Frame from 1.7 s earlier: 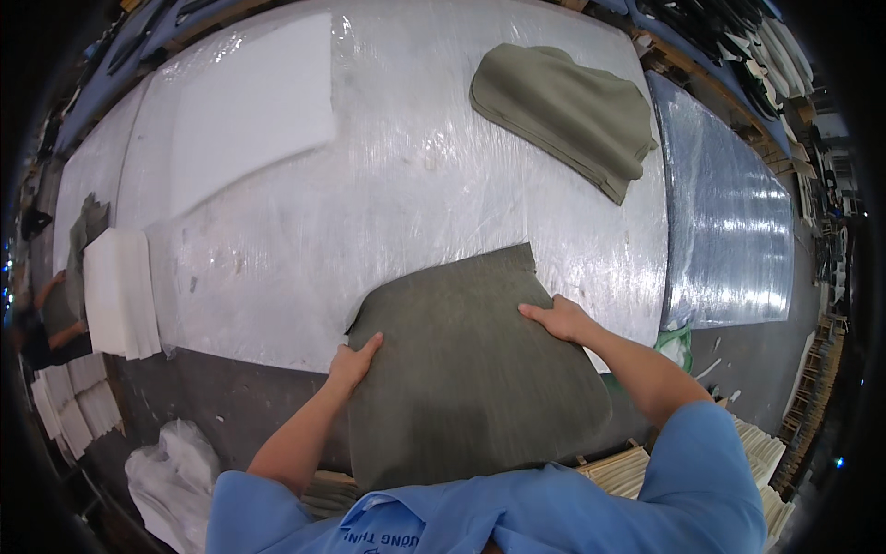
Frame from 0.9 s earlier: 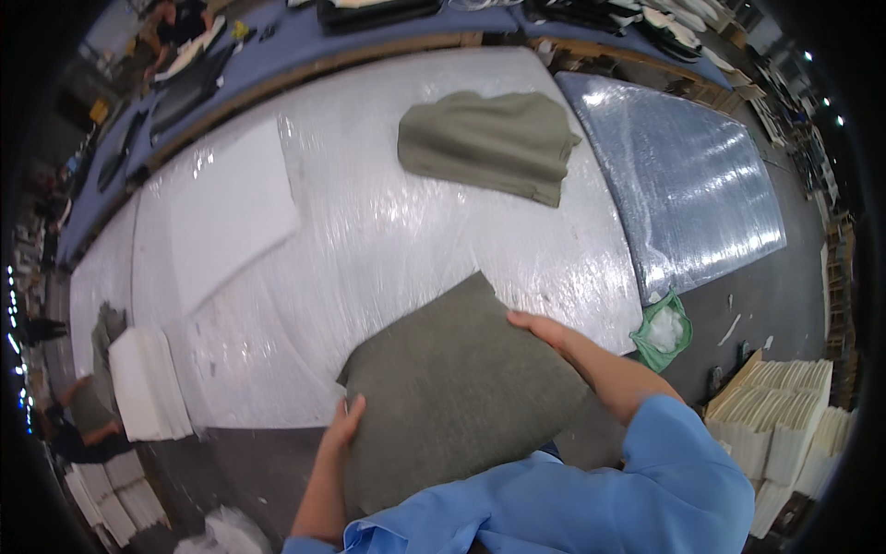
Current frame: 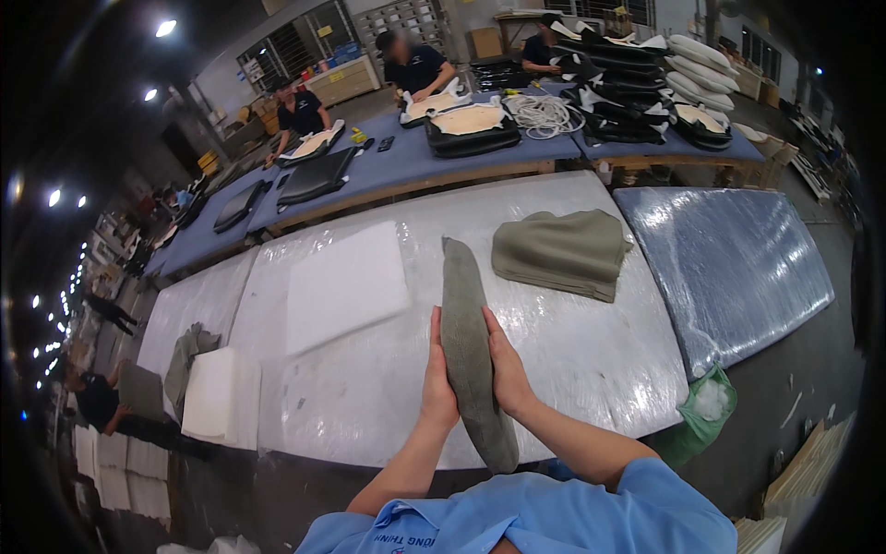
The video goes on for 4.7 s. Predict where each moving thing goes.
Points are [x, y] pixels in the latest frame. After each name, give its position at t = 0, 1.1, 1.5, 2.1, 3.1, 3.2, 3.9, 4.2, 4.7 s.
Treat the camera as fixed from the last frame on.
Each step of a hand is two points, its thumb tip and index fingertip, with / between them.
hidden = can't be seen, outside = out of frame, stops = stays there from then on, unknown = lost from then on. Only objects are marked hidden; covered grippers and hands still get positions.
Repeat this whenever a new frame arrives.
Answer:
olive green fabric-covered cushion: [471, 355] [464, 384] [483, 394] [494, 397] [483, 391] [480, 391] [489, 392] stops
left hand: [433, 342]/[441, 312] [463, 413]/[441, 361] [477, 381]/[454, 343] [474, 301]/[476, 293] [430, 283]/[455, 282] [426, 285]/[446, 283] [445, 299]/[453, 296] [446, 286]/[465, 286] [459, 284]/[474, 297]
right hand: [494, 333]/[483, 309] [473, 398]/[480, 346] [491, 395]/[497, 351] [504, 405]/[507, 361] [456, 285]/[454, 305] [446, 288]/[444, 305] [465, 292]/[466, 286] [469, 276]/[480, 276] [462, 256]/[476, 273]

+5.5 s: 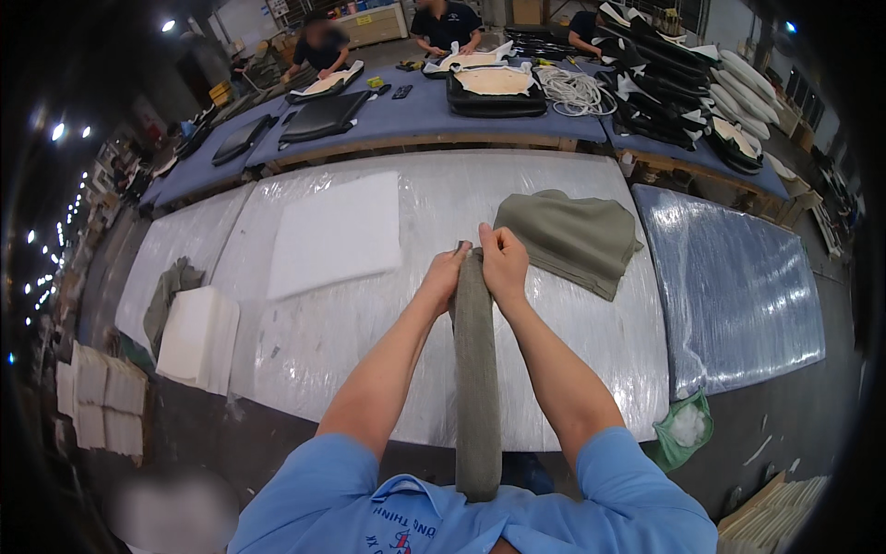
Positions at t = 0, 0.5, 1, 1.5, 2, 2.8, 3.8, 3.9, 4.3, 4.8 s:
olive green fabric-covered cushion: [476, 368] [433, 396] [460, 339] [429, 355] [425, 366] [413, 362] [419, 356] [416, 363] [422, 369] [436, 350]
left hand: [466, 242]/[478, 264] [338, 306]/[350, 304] [343, 355]/[365, 348] [316, 364]/[329, 350] [392, 396]/[365, 368] [407, 385]/[388, 351] [418, 371]/[400, 337] [386, 372]/[370, 348] [311, 369]/[333, 371] [357, 404]/[375, 400]
right hand: [482, 228]/[485, 247] [539, 419]/[527, 427] [571, 275]/[562, 276] [538, 280]/[524, 283] [527, 316]/[509, 319] [438, 377]/[444, 337] [440, 359]/[451, 327] [450, 347]/[459, 325] [541, 302]/[508, 315] [524, 204]/[480, 242]

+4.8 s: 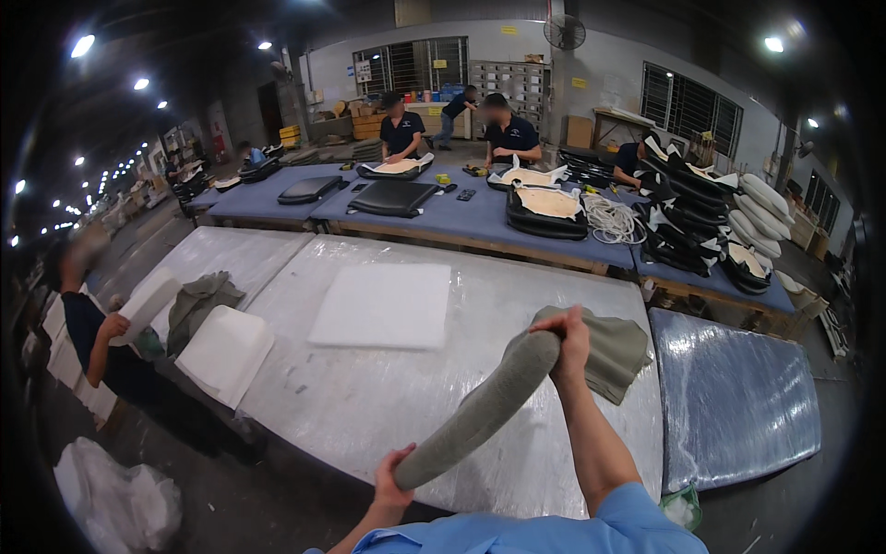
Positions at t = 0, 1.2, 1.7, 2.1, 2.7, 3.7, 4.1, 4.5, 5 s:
olive green fabric-covered cushion: [485, 410] [525, 414] [522, 424] [513, 427] [503, 428] [501, 411] stops
left hand: [391, 448]/[409, 448] [517, 491]/[511, 434] [519, 482]/[505, 429] [515, 439]/[503, 399] [519, 378]/[505, 357] [500, 318]/[509, 332] [493, 321]/[502, 334] [480, 315]/[500, 336] [497, 314]/[510, 318]
right hand: [578, 305]/[541, 329] [536, 426]/[523, 406] [533, 437]/[549, 400] [528, 440]/[538, 406] [521, 435]/[530, 403] [518, 425]/[521, 399] [530, 349]/[531, 337] [505, 314]/[501, 321] [515, 324]/[518, 318]

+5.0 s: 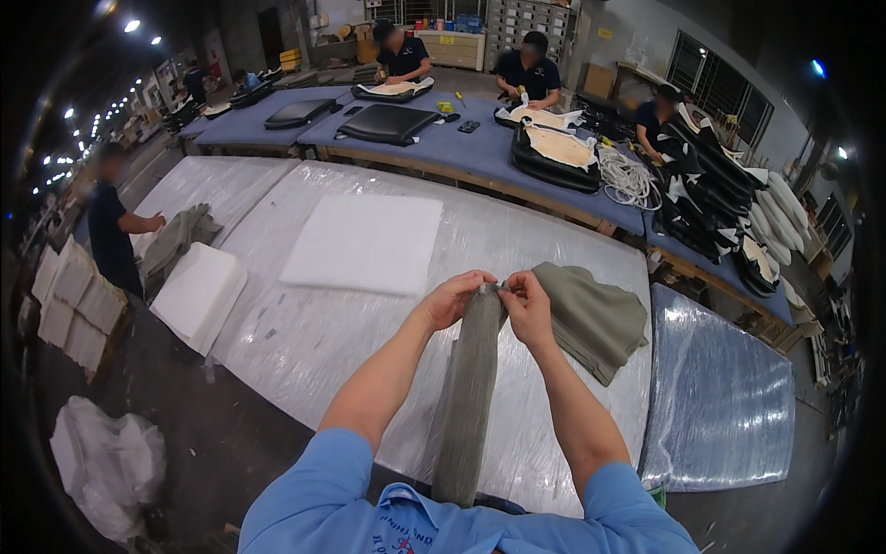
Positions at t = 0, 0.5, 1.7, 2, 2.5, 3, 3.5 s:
left hand: [481, 275]/[496, 280] [473, 275]/[479, 275] [467, 266]/[468, 283] [468, 265]/[470, 281] [470, 263]/[469, 280] [485, 265]/[482, 279] [494, 296]/[487, 292]
right hand: [501, 289]/[505, 283] [503, 310]/[505, 305] [506, 273]/[499, 292] [510, 273]/[502, 284] [504, 269]/[491, 292] stops

